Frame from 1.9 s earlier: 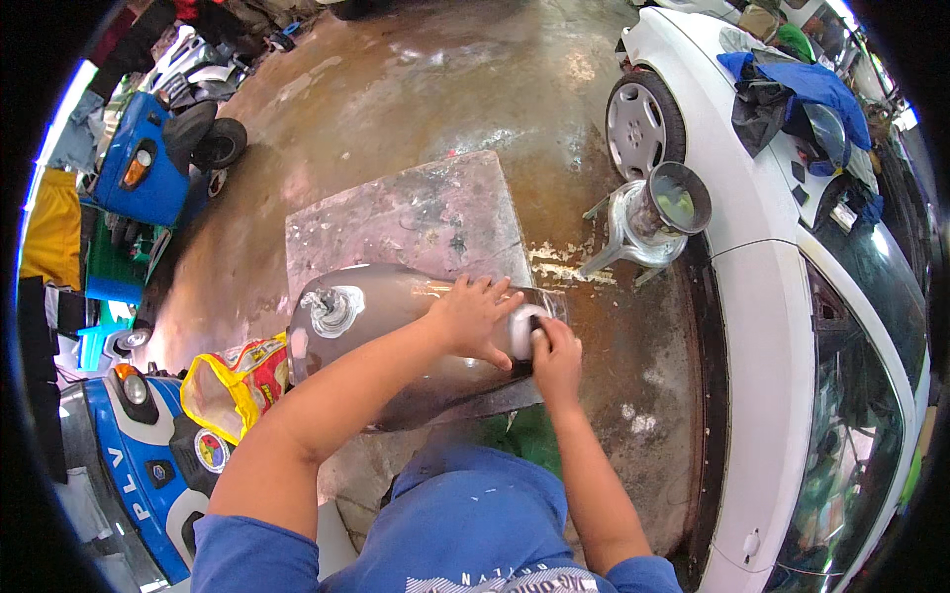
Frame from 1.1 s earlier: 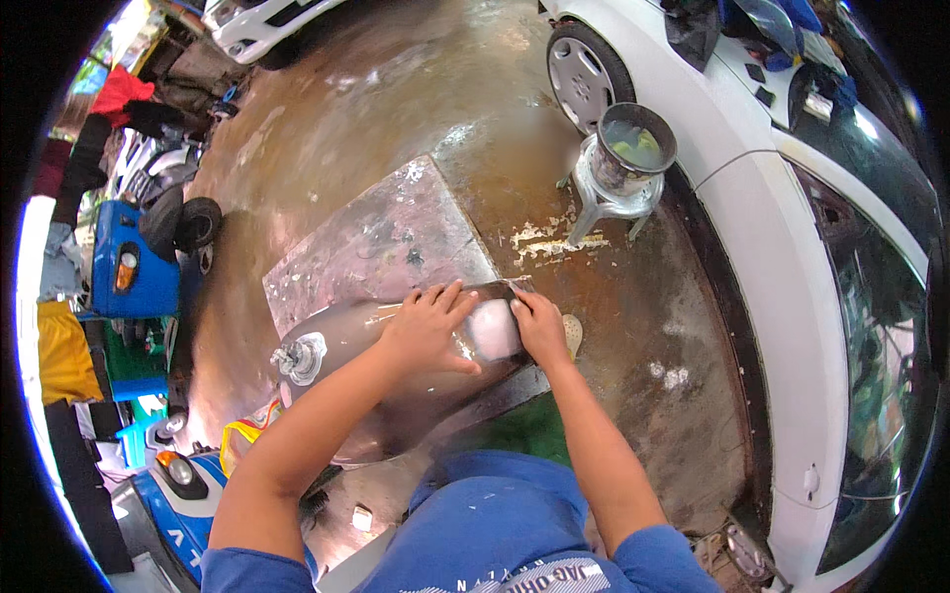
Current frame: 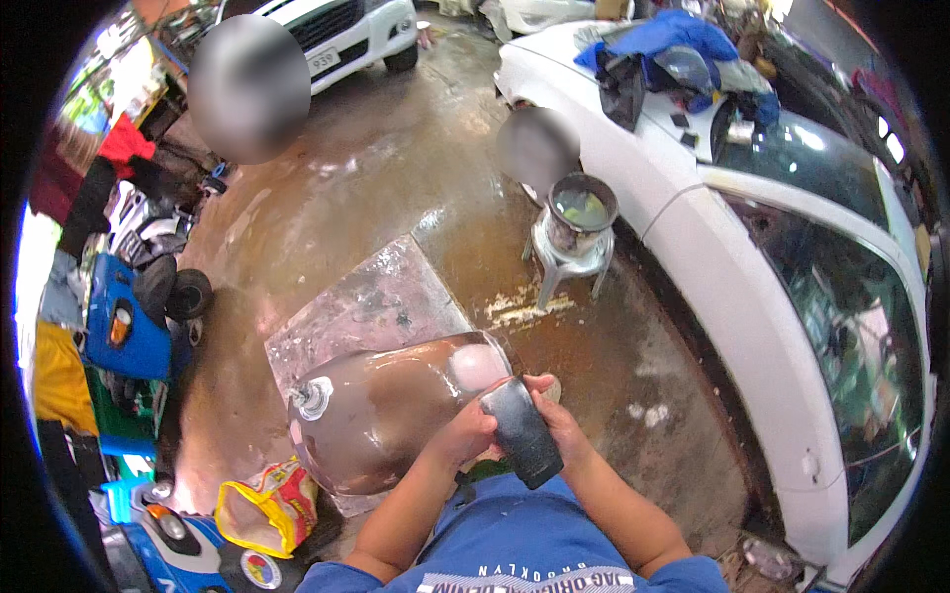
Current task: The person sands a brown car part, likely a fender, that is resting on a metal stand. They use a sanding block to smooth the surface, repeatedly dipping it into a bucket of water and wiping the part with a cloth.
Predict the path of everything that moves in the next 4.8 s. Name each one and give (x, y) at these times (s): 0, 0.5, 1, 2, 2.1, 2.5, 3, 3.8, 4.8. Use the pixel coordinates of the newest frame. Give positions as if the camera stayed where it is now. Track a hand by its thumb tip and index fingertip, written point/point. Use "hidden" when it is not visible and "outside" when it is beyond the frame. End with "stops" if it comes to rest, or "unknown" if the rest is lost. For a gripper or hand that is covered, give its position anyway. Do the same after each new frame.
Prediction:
black sandpaper-wrapped sanding block: (521, 431) (431, 386) (574, 221) (581, 224) (592, 233) (576, 360) (537, 508) (588, 450) (622, 253)
left hand: (494, 422)/(536, 380) (402, 375)/(426, 349) (583, 232)/(567, 217) (565, 198)/(570, 208) (560, 216)/(571, 224) (570, 360)/(544, 356) (538, 530)/(532, 516) (569, 478)/(570, 452) (616, 258)/(603, 255)
right hand: (540, 389)/(504, 398) (526, 384)/(496, 395) (641, 376)/(634, 376) (614, 254)/(616, 237) (609, 240)/(607, 221) (588, 357)/(573, 351) (550, 517)/(529, 483) (603, 474)/(583, 438) (638, 263)/(619, 222)

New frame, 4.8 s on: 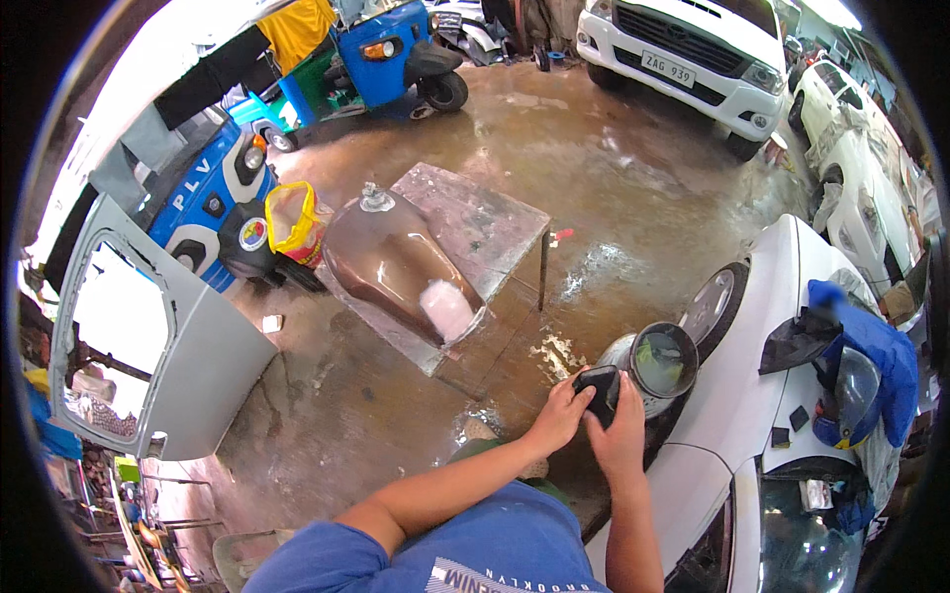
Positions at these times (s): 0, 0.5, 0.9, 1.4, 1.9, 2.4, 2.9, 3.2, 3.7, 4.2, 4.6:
black sandpaper-wrapped sanding block: (598, 394) (638, 364) (664, 375) (667, 392) (545, 252) (446, 302) (445, 322) (435, 298) (442, 323) (443, 296) (448, 258)
left hand: (590, 390)/(594, 381) (582, 371)/(582, 371) (459, 409)/(459, 416) (436, 472)/(436, 474) (463, 399)/(475, 400) (468, 359)/(475, 355) (457, 349)/(464, 343) (450, 347)/(460, 342) (449, 341)/(461, 338) (451, 340)/(461, 340) (456, 328)/(463, 328)
right hand: (593, 413)/(625, 376) (624, 376)/(650, 355) (654, 382)/(665, 380) (666, 399)/(672, 403) (548, 257)/(543, 251) (459, 292)/(448, 306) (453, 303)/(450, 319) (445, 286)/(442, 304) (451, 302)/(447, 321) (451, 285)/(445, 303) (466, 252)/(445, 262)

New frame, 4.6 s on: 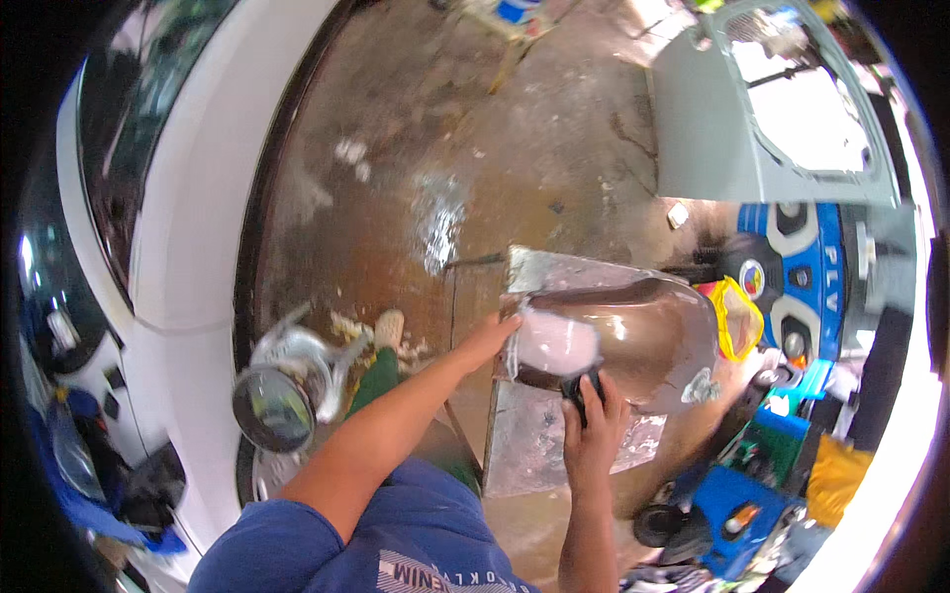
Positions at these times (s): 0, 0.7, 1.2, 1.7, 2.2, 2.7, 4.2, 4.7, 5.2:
brown motorcycle fuel tank: (623, 344) (664, 357) (685, 350) stops
black sandpaper-wrapped sanding block: (583, 390) (623, 422) (689, 369) (673, 368) (650, 381) (709, 382) (694, 376) (664, 384) (653, 378)
left hand: (520, 318)/(511, 323) (529, 354)/(544, 349) (626, 322)/(628, 362) (629, 343)/(630, 372) (627, 353)/(627, 384) (611, 366)/(614, 387) (614, 359)/(618, 385) (621, 356)/(622, 387) (627, 357)/(627, 389)
right hand: (567, 410)/(585, 383) (599, 429)/(631, 420) (662, 378)/(681, 358) (656, 386)/(676, 362) (645, 394)/(661, 371) (678, 396)/(697, 375) (658, 389)/(678, 366) (652, 399)/(674, 373) (647, 394)/(666, 370)

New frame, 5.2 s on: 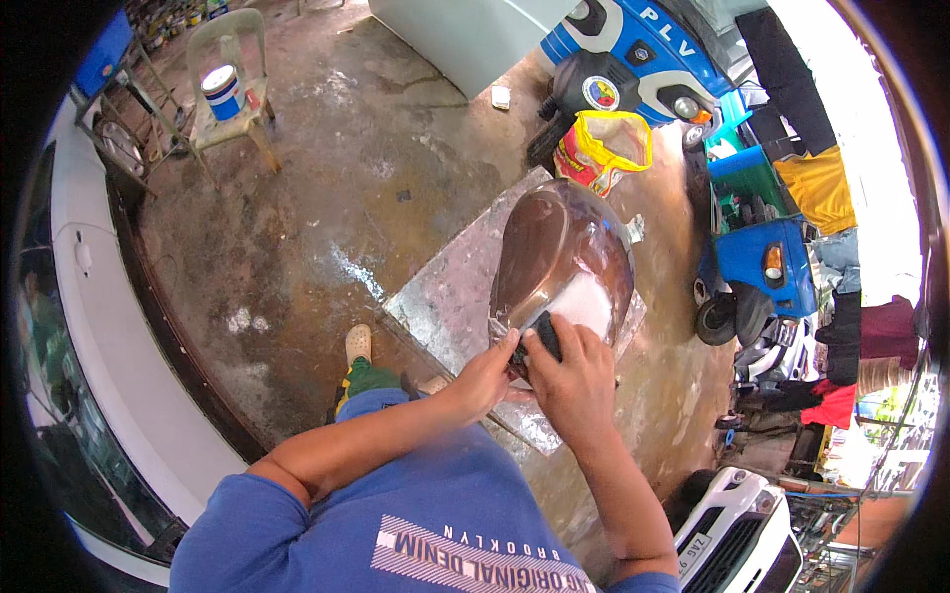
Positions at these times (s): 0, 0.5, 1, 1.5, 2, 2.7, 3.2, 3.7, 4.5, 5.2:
black sandpaper-wrapped sanding block: (540, 339) (574, 309) (575, 304) (558, 342) (551, 335) (540, 338) (584, 316) (591, 308) (571, 322) (584, 309)
left hand: (513, 331)/(542, 341) (515, 334)/(540, 339) (514, 336)/(539, 342) (510, 339)/(535, 343) (518, 336)/(544, 341) (510, 342)/(539, 351) (519, 340)/(548, 351) (519, 354)/(540, 356) (515, 364)/(535, 365) (508, 365)/(526, 365)
right hand: (548, 352)/(544, 326) (560, 347)/(556, 318) (562, 336)/(560, 309) (551, 364)/(551, 333) (540, 363)/(535, 332) (546, 354)/(543, 327) (568, 352)/(565, 323) (576, 344)/(576, 314) (563, 342)/(566, 315) (581, 319)/(589, 296)

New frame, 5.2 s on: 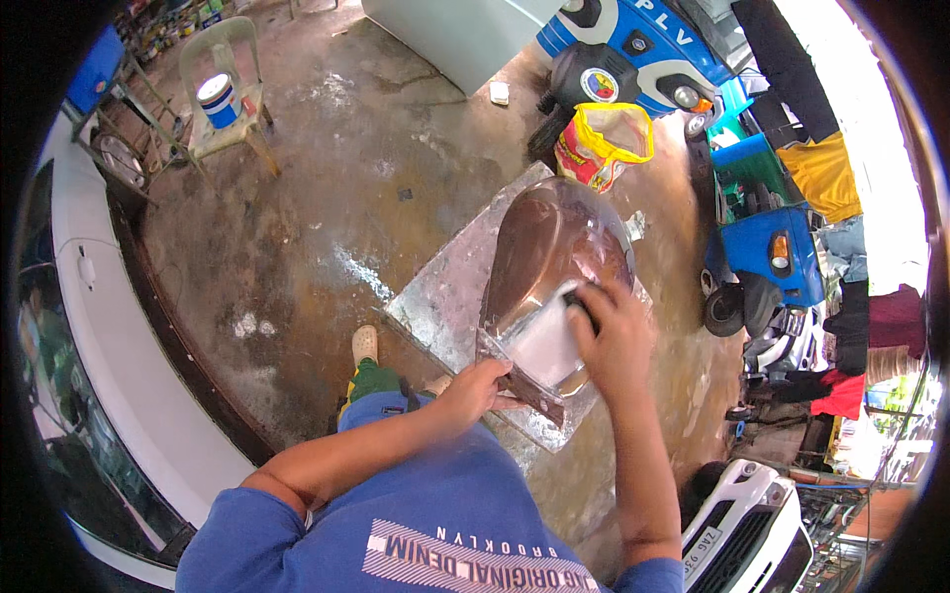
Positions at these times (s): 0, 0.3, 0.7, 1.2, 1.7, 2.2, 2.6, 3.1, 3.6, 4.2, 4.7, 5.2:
black sandpaper-wrapped sanding block: (580, 305) (582, 295) (561, 335) (568, 357) (530, 333) (573, 364) (582, 368) (572, 317) (545, 349) (558, 343) (566, 305) (555, 370)
left hand: (506, 364)/(525, 363) (508, 364)/(530, 364) (507, 331)/(538, 340) (509, 335)/(541, 343) (500, 333)/(534, 341) (502, 329)/(537, 334) (505, 329)/(537, 337) (508, 343)/(535, 351) (515, 348)/(542, 352) (511, 360)/(531, 360) (500, 364)/(519, 368) (476, 344)/(502, 355)
right hand: (577, 316)/(585, 293) (577, 304)/(583, 280) (555, 357)/(555, 326) (559, 385)/(553, 361) (526, 364)/(518, 337) (565, 389)/(558, 367) (571, 389)/(566, 370) (564, 346)/(564, 317) (540, 375)/(537, 349) (551, 364)/(554, 336) (560, 330)/(564, 304) (549, 390)/(552, 360)

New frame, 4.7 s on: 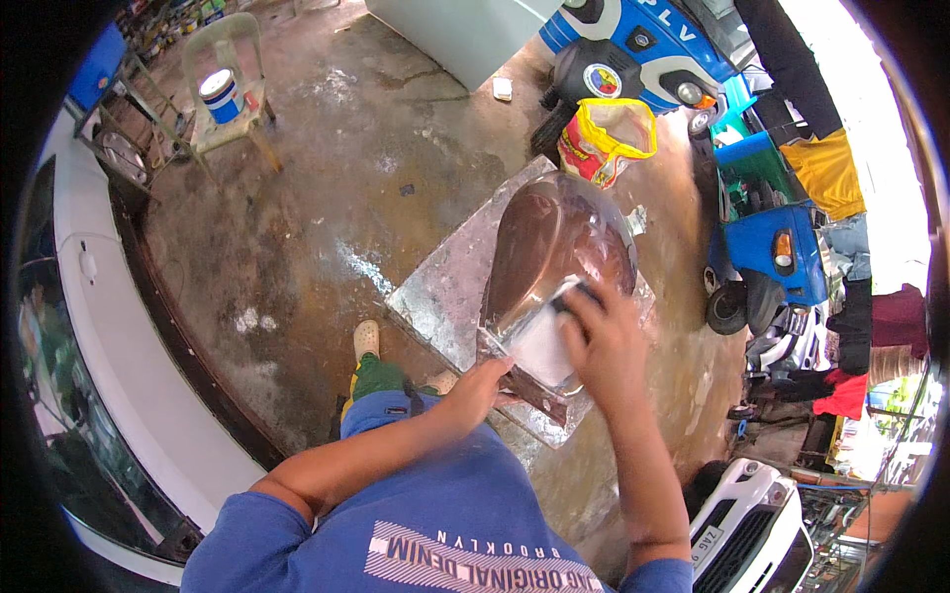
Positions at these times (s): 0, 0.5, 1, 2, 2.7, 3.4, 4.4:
brown motorcycle fuel tank: (558, 279) (554, 284) (518, 283) (531, 289) stops
black sandpaper-wrapped sanding block: (573, 299) (560, 364) (567, 388) (541, 410) (354, 508) (448, 412) (556, 363)
left hand: (505, 358)/(524, 363) (481, 338)/(507, 350) (386, 333)/(408, 333) (408, 338)/(398, 329) (379, 480)/(377, 474) (424, 411)/(474, 421) (543, 341)/(572, 373)
right hand: (567, 325)/(571, 298) (554, 385)/(558, 355) (562, 384)/(574, 357) (536, 406)/(561, 393) (364, 510)/(372, 515) (388, 513)/(390, 505) (491, 295)/(494, 329)

